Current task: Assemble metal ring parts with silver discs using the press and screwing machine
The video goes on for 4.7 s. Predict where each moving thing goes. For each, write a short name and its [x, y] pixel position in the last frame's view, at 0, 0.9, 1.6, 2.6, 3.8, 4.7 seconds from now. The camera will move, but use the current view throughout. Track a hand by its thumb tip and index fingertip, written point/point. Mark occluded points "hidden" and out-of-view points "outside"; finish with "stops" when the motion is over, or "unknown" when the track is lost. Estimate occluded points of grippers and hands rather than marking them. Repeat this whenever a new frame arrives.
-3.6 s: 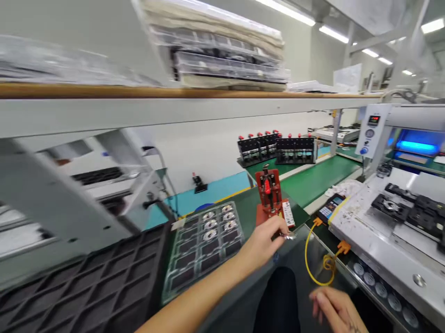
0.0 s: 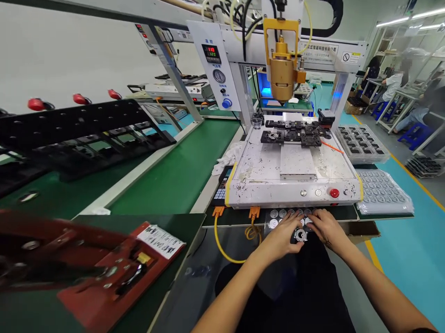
metal ring part: [300, 235] [294, 229] [265, 237] [262, 239] [250, 234] [181, 257]
small silver disc: [308, 221] [318, 227] [290, 231] [268, 236] [254, 232] [196, 240]
left hand: [242, 249]/[245, 236] [244, 244]/[240, 229] [219, 252]/[225, 239] [219, 260]/[226, 242] [212, 259]/[213, 254] outside
right hand: [252, 228]/[247, 221] [263, 233]/[258, 227] [245, 242]/[251, 251] [227, 252]/[234, 259] [213, 252]/[216, 250] [186, 259]/[173, 249]

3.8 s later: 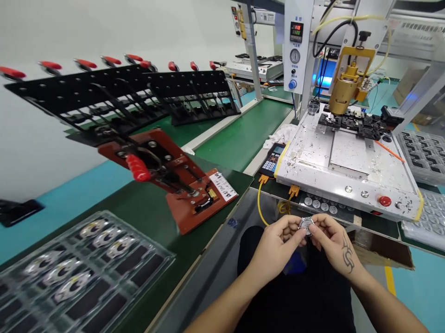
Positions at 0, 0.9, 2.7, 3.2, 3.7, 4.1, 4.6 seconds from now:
metal ring part: [306, 226] [273, 206] [160, 179] [115, 194] [115, 194] [115, 194] hidden
metal ring part: [73, 285] [73, 285] [73, 285] [73, 285] [73, 285] [66, 236] [185, 244]
small silver disc: [306, 226] [273, 206] [160, 179] [115, 194] [115, 194] [115, 194] hidden
red-handled press lever: [138, 167] [138, 167] [138, 167] [104, 162] outside [132, 176] [132, 176]
left hand: [250, 234]/[248, 231] [111, 179]/[117, 196] outside outside outside [35, 283]/[6, 293] [105, 243]/[122, 244]
right hand: [252, 229]/[250, 229] [229, 224]/[223, 212] [144, 211]/[154, 206] unknown

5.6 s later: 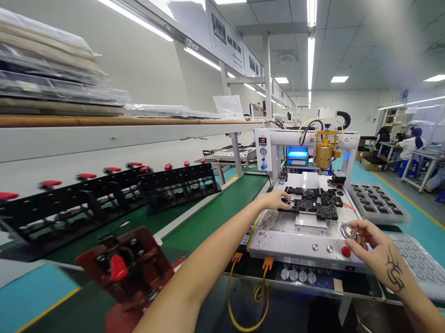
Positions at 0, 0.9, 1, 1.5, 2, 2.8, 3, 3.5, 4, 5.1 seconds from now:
metal ring part: [286, 200] [247, 225] [243, 229] [245, 266] [306, 286] [302, 289] [305, 281] [277, 279] [260, 276] [257, 280]
metal ring part: [348, 231] [285, 201] [285, 200] [264, 188] stops
small silver disc: hidden hidden hidden hidden hidden hidden [338, 291] [305, 285] [292, 286] [276, 288]
left hand: [234, 213]/[232, 207] [190, 244]/[192, 228] [187, 247]/[190, 231] [199, 276]/[201, 259] [249, 306]/[253, 290] [249, 309]/[251, 294] [252, 297]/[253, 285] [241, 308]/[235, 289] [223, 299]/[231, 289] [224, 308]/[233, 293]
right hand: [287, 241]/[288, 229] [231, 212]/[234, 209] [231, 209]/[234, 209] [294, 226]/[296, 223] [272, 287]/[264, 280] [274, 310]/[266, 308] [283, 296]/[280, 296] [251, 284]/[256, 293] [246, 293]/[254, 313] [234, 303]/[237, 316]

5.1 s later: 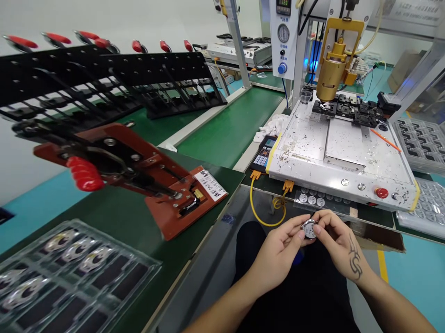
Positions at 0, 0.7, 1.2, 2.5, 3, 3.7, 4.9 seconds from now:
metal ring part: [309, 229] [308, 222] [299, 218] [241, 169] [220, 160] [200, 167] [103, 190]
metal ring part: hidden hidden hidden [201, 175] [200, 171] outside hidden
small silver disc: hidden hidden hidden [201, 175] [200, 171] outside hidden
small silver disc: [310, 229] [309, 222] [299, 218] [241, 169] [220, 160] [200, 167] [103, 190]
left hand: [252, 235]/[255, 220] [246, 228]/[243, 210] [243, 229]/[239, 228] outside [136, 211]/[135, 206] outside unknown
right hand: [258, 229]/[259, 238] [250, 224]/[252, 227] [243, 226]/[243, 226] [178, 208]/[175, 197] [154, 202]/[152, 190] [135, 213]/[131, 209] [151, 220]/[124, 208]

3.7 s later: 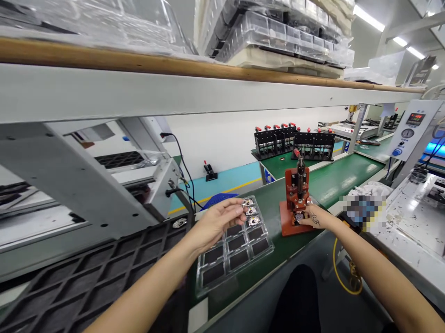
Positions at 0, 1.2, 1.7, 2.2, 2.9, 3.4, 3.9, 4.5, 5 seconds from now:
metal ring part: [299, 217] [279, 209] [279, 209] hidden hidden hidden hidden hidden hidden
metal ring part: [241, 209] hidden [169, 223] hidden hidden hidden hidden hidden hidden
metal ring part: [254, 221] [254, 221] [249, 214] [403, 280] hidden hidden outside outside outside
small silver disc: [241, 209] hidden [169, 223] hidden hidden hidden hidden hidden hidden
small silver disc: [299, 217] [279, 209] [279, 209] hidden hidden hidden hidden hidden hidden
right hand: [241, 226]/[241, 221] [278, 237]/[267, 221] [312, 269]/[304, 252] [307, 267]/[298, 247] outside outside [371, 221]/[377, 217] [398, 222]/[393, 221] outside

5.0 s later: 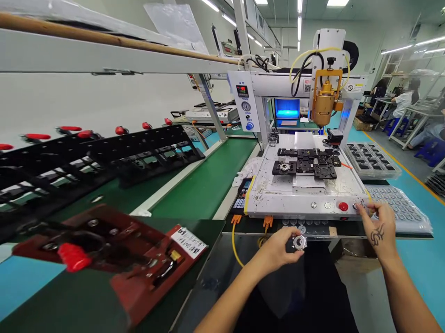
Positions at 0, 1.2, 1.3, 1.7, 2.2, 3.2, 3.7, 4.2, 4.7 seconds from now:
metal ring part: [300, 242] [294, 236] [296, 234] [283, 243] [259, 240] [258, 245] [262, 244] [259, 240] [256, 245]
small silver disc: hidden hidden [323, 236] [306, 238] [292, 239] [273, 245] [273, 242] [270, 237] [268, 241]
left hand: [240, 255]/[241, 240] [243, 254]/[243, 242] [244, 251]/[244, 240] [241, 263]/[233, 246] [219, 258]/[225, 247] [222, 268]/[229, 252] [225, 272]/[228, 254] [220, 265]/[220, 260] [219, 267]/[220, 269]
right hand: [297, 212]/[304, 214] [266, 249]/[265, 251] [270, 244]/[269, 245] [253, 242]/[255, 245] [246, 249]/[252, 258] [230, 261]/[237, 269] [230, 264]/[233, 262] [223, 256]/[226, 256] [220, 265]/[223, 266]

